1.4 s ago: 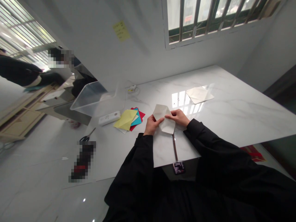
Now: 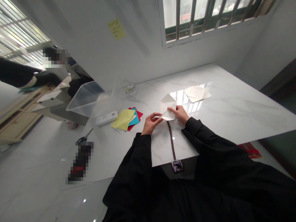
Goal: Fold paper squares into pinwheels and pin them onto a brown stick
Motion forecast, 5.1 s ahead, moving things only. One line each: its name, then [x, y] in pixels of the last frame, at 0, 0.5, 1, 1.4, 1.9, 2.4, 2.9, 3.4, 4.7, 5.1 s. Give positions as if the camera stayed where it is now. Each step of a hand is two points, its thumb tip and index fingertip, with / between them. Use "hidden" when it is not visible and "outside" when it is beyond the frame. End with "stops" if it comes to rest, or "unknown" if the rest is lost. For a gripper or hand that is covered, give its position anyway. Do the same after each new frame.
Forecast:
cream folded paper square: [168, 107] [165, 109] [164, 111] [162, 110] [162, 110] [162, 110] [162, 110] [162, 111] [161, 115] [162, 116]
left hand: [164, 119]/[162, 115] [163, 117]/[160, 114] [162, 117]/[154, 107] [161, 116]/[156, 110] [161, 116]/[160, 113] [160, 115]/[160, 115] [161, 115]/[161, 114] [161, 115]/[161, 115] [156, 112]/[154, 109] [156, 112]/[155, 114]
right hand: [167, 108]/[167, 110] [165, 112]/[166, 113] [164, 113]/[164, 115] [163, 115]/[163, 116] [163, 116]/[164, 117] [163, 115]/[163, 117] [163, 115]/[164, 116] [163, 115]/[164, 116] stops

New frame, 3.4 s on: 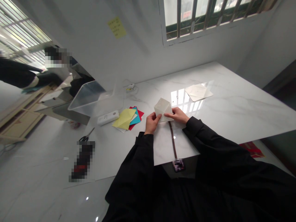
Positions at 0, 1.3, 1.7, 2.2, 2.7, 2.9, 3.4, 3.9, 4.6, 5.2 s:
cream folded paper square: [163, 110] [162, 114] [163, 115] [163, 117] [163, 114] [163, 114] [163, 116] [162, 119] stops
left hand: [162, 114]/[162, 114] [157, 112]/[154, 108] [157, 112]/[156, 113] [160, 113]/[159, 110] [157, 112]/[155, 110] [156, 112]/[154, 110] [156, 112]/[155, 113] [163, 116]/[160, 112] stops

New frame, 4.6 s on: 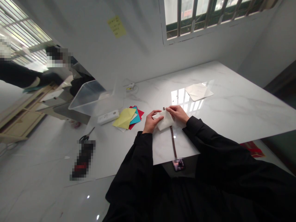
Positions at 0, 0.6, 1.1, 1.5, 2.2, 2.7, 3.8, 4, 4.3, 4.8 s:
cream folded paper square: [164, 120] [163, 120] [164, 114] [162, 114] [162, 111] [163, 112] [164, 113] [163, 114] stops
left hand: [164, 117]/[161, 112] [163, 116]/[160, 112] [165, 117]/[161, 110] [159, 113]/[153, 107] [161, 114]/[158, 110] [162, 114]/[159, 111] [162, 114]/[160, 111] stops
right hand: [166, 109]/[167, 114] [164, 113]/[168, 117] [167, 108]/[170, 112] [165, 111]/[168, 114] [164, 113]/[164, 114] [164, 111]/[166, 115] [164, 113]/[164, 113] [164, 114]/[163, 114] [164, 115]/[164, 115] [164, 112]/[167, 115]

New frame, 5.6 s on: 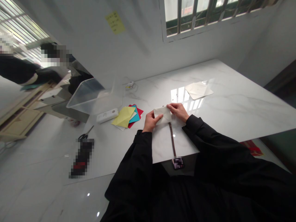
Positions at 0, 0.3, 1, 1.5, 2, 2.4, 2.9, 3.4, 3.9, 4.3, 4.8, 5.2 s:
left hand: [164, 114]/[162, 111] [163, 114]/[161, 111] [163, 114]/[161, 111] [155, 109]/[157, 112] [162, 113]/[161, 112] [164, 114]/[162, 114] [160, 111]/[159, 112] stops
right hand: [167, 105]/[168, 110] [165, 109]/[165, 112] [163, 114]/[165, 116] [164, 115]/[165, 117] [164, 113]/[164, 114] [163, 114]/[163, 115] [174, 103]/[177, 99] [173, 100]/[174, 99] [170, 102]/[171, 99] [170, 101]/[170, 101] [174, 101]/[173, 102] [172, 101]/[173, 101]

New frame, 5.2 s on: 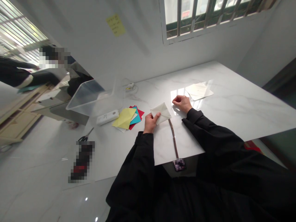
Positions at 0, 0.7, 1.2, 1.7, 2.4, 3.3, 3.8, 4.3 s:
right hand: [173, 102]/[173, 102] [171, 102]/[173, 100] [169, 105]/[169, 106] [162, 114]/[162, 114] [162, 113]/[163, 114] [162, 112]/[162, 108] [162, 113]/[162, 111] [161, 113]/[162, 111]

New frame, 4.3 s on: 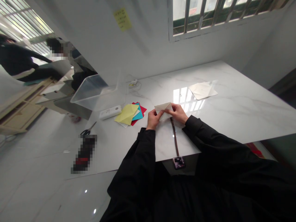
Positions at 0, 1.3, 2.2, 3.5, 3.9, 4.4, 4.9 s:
cream folded paper square: [164, 111] [166, 109] [185, 104] [181, 103] [181, 102] [179, 101] [178, 102]
brown stick: [175, 136] [175, 136] [173, 132] [163, 121] [163, 121] [162, 125] [164, 126]
left hand: [165, 110]/[163, 108] [161, 108]/[163, 110] [172, 111]/[168, 104] [174, 107]/[175, 104] [174, 106]/[176, 104] [174, 107]/[175, 104] [173, 109]/[174, 107]
right hand: [164, 110]/[164, 108] [166, 109]/[166, 107] [184, 106]/[182, 104] [180, 102]/[180, 103] [179, 102]/[180, 102] [179, 103]/[180, 102] [179, 103]/[178, 100]

